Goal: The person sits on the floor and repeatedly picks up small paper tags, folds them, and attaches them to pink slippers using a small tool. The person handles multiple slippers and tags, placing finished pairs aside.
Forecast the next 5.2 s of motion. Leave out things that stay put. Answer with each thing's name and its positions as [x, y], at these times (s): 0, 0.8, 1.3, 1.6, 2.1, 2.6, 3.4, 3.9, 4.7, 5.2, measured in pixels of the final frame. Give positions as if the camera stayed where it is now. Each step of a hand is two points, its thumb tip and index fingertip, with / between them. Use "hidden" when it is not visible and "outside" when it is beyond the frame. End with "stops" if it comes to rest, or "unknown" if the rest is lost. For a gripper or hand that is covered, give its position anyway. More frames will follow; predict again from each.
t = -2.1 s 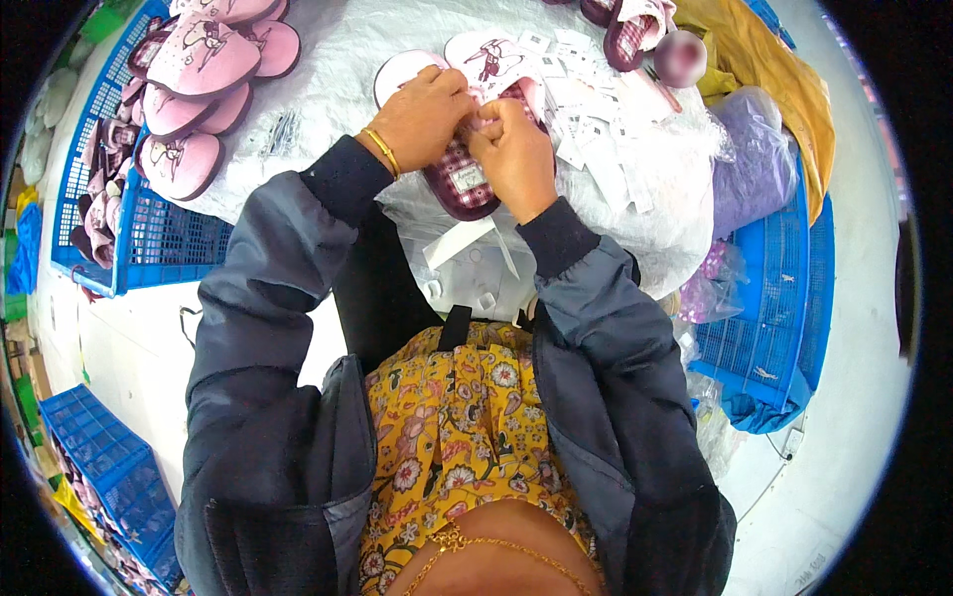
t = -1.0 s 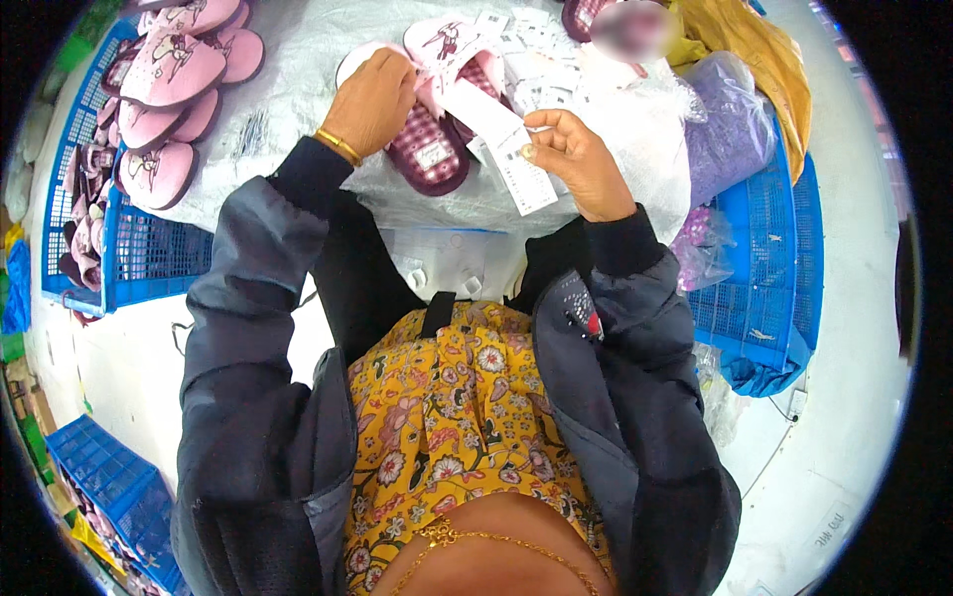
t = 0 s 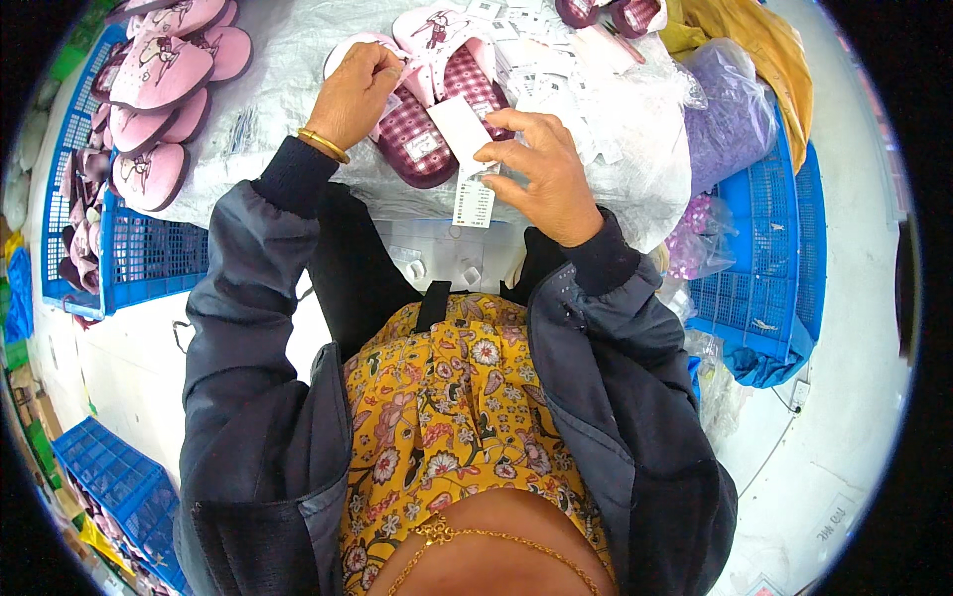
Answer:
pair of pink slippers: [424, 94] [424, 94] [424, 94] [424, 94] [424, 94] [424, 94] [424, 94] [424, 94] [411, 87] [443, 102]
bundle of pink and white tags: [469, 156] [481, 144] [479, 158] [452, 157] [484, 158] [481, 167] [479, 172] [470, 184] [475, 179] [548, 216]
left hand: [396, 69]/[388, 70] [428, 87]/[431, 82] [434, 93]/[441, 90] [430, 91]/[439, 88] [429, 96]/[439, 88] [439, 102]/[442, 90] [440, 107]/[441, 98] [434, 110]/[433, 106] [338, 81]/[332, 79] [326, 81]/[320, 76]
right hand: [494, 178]/[487, 158] [497, 118]/[488, 104] [523, 112]/[509, 112] [511, 118]/[496, 122] [466, 103]/[458, 92] [455, 102]/[463, 85] [454, 108]/[460, 89] [447, 112]/[453, 94] [413, 97]/[429, 64] [485, 82]/[478, 67]

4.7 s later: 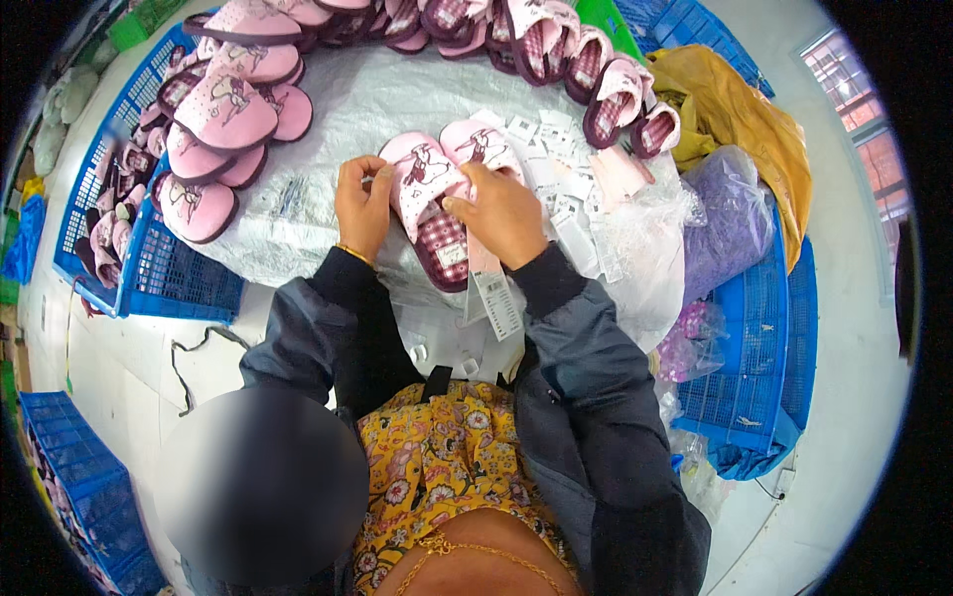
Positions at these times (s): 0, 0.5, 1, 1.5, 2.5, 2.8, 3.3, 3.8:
pair of pink slippers: [450, 191] [476, 213] outside [585, 42] [585, 42] [585, 42] hidden hidden
bundle of pink and white tags: [493, 286] [552, 327] outside hidden hidden hidden hidden hidden
pair of pink slippers: hidden outside outside outside outside outside [442, 53] [430, 172]
left hand: [388, 171]/[382, 168] [376, 168]/[371, 160] [386, 170]/[380, 162] [321, 100]/[311, 87] outside outside [369, 31]/[392, 29] [391, 151]/[412, 151]
right hand: [451, 203]/[470, 174] [516, 202]/[512, 187] outside [461, 214]/[457, 212] [451, 248]/[452, 236] [451, 245]/[451, 235] [445, 218]/[447, 213] [584, 190]/[587, 182]

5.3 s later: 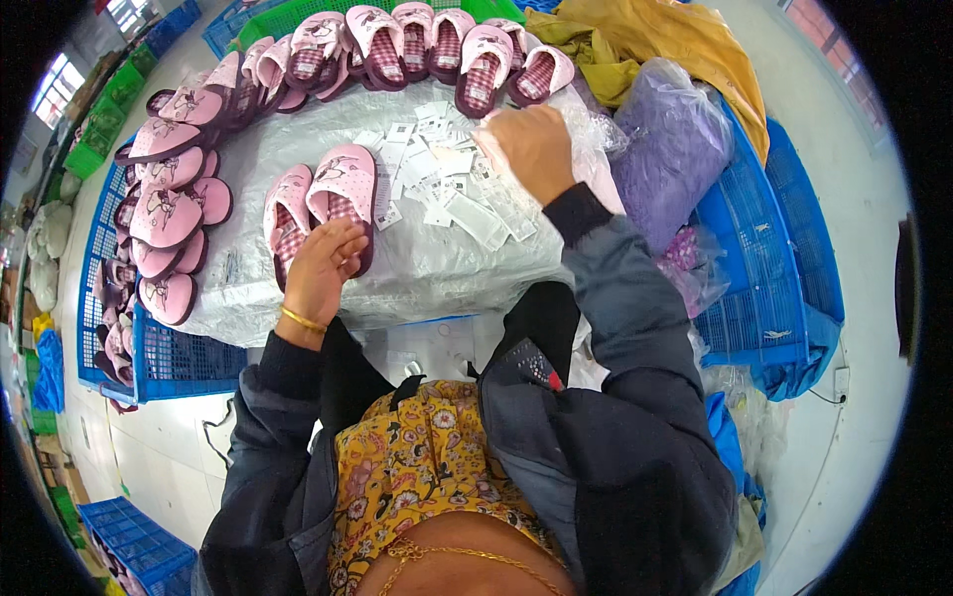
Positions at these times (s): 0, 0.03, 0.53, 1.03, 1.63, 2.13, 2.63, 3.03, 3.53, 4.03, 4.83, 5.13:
pink paper tag: [491, 137] [490, 137] [430, 264] [531, 202] [537, 207] [535, 207] [535, 206] [535, 205] [491, 202] [502, 312] [425, 360] [449, 343]
thin plastic tag string: hidden hidden hidden hidden hidden [533, 294] [530, 286] [553, 300] [580, 307] [515, 358] [492, 350] [482, 367]
left hand: [331, 229]/[348, 222] [339, 226]/[358, 221] [441, 230]/[448, 240] [538, 173]/[547, 180] [539, 180]/[548, 186] [534, 178]/[543, 185] [538, 177]/[542, 185] [540, 175]/[542, 185] [477, 160]/[502, 169] [512, 272]/[522, 290] [432, 322]/[437, 342] [451, 299]/[460, 319]
right hand: [500, 137]/[499, 134] [490, 148]/[487, 144] [469, 291]/[476, 273] [539, 265]/[541, 255] [543, 275]/[547, 263] [549, 287]/[552, 282] [542, 298]/[567, 278] [554, 321]/[540, 327] [588, 327]/[567, 333] [528, 366]/[520, 373] [512, 365]/[509, 370] [498, 377]/[505, 383]

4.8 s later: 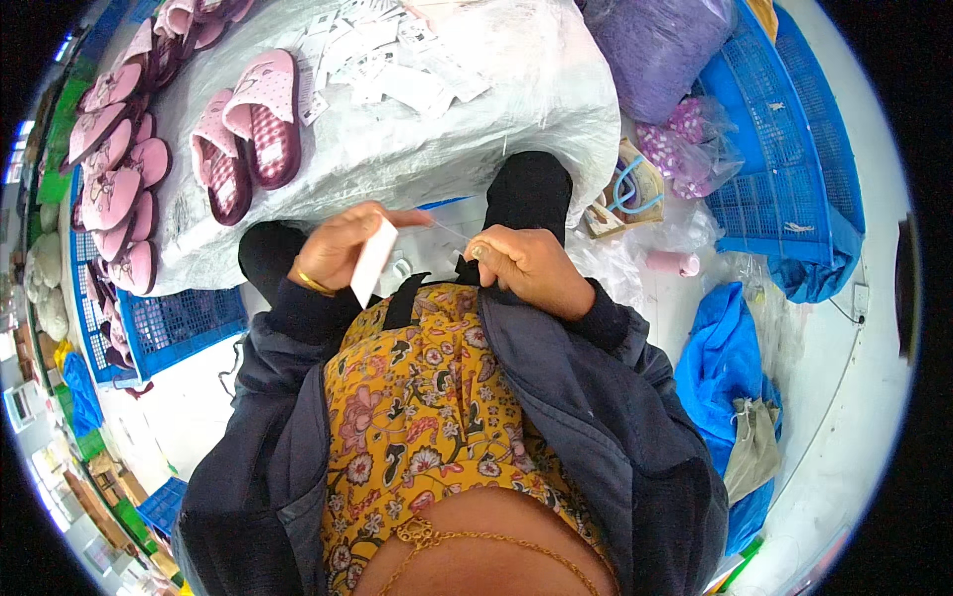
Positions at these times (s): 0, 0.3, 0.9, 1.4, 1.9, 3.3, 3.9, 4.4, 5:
pink paper tag: [374, 261] [395, 235] [403, 262] [414, 210] [410, 176] [410, 254] [425, 213] stops
thin plastic tag string: [453, 235] [446, 257] [453, 194] [444, 194] [448, 205] [441, 222] [424, 207] [431, 198] [432, 200]
left hand: [374, 214]/[386, 237] [388, 183]/[404, 205] [409, 225]/[420, 236] [403, 191]/[415, 179] [378, 170]/[385, 166] [416, 229]/[424, 224] [409, 217]/[405, 210] [406, 183]/[399, 169] [366, 94]/[360, 81]
right hand: [478, 252]/[478, 258] [465, 268]/[477, 273] [474, 170]/[452, 163] [443, 199]/[440, 184] [438, 210]/[450, 183] [443, 236]/[444, 224] [424, 217]/[428, 199] [441, 202]/[439, 191] [437, 205]/[435, 199]

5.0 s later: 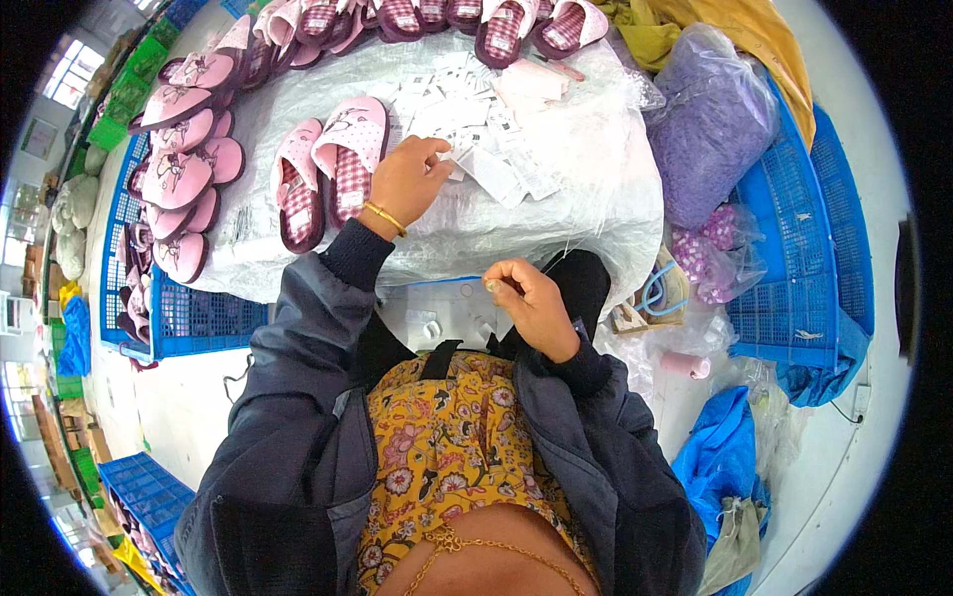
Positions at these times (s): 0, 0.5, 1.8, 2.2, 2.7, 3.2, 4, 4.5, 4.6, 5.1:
long white barcode tag: hidden hidden [430, 157] [449, 216] [445, 272] [456, 283] [457, 271] [468, 254] [468, 260] [472, 266]
left hand: [447, 168]/[444, 153] [453, 513]/[469, 471] [418, 113]/[414, 126] [447, 228]/[433, 192] [450, 259]/[429, 196] [461, 262]/[443, 223] [458, 247]/[454, 251] [469, 261]/[458, 263] [468, 263]/[456, 264] [470, 261]/[464, 254]
right hand: [493, 286]/[491, 280] [485, 287]/[484, 279] [498, 221]/[498, 211] [474, 233]/[474, 227] [464, 253]/[464, 239] [476, 249]/[479, 238] [494, 242]/[498, 230] [480, 259]/[485, 240] [480, 258]/[483, 242] [480, 266]/[482, 257]

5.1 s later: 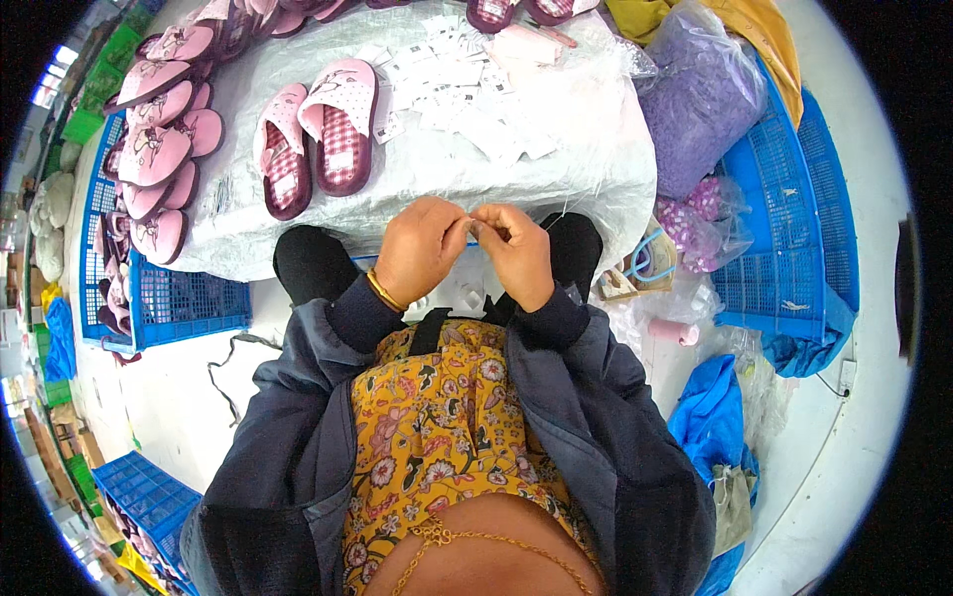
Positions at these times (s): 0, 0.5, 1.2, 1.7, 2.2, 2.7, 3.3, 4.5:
pink paper tag: hidden hidden hidden hidden [492, 239] [471, 226] [474, 252] [454, 226]
long white barcode tag: [468, 226] [455, 248] [467, 246] [469, 239] [457, 222] [439, 229] [453, 262] [447, 247]
small white paper tag: [479, 131] [479, 131] [475, 127] [464, 120] [466, 145] [474, 166] [466, 213] [450, 230]
left hand: [467, 221]/[460, 214] [460, 229]/[455, 229] [460, 129]/[431, 117] [429, 107]/[416, 106] [439, 149]/[432, 146] [448, 178]/[446, 170] [455, 204]/[458, 203] [394, 120]/[400, 113]
right hand: [475, 227]/[477, 218] [471, 242]/[474, 231] [481, 232]/[484, 224] [478, 234]/[481, 224] [472, 193]/[480, 167] [463, 192]/[479, 154] [462, 223]/[473, 211] [470, 220]/[473, 215]

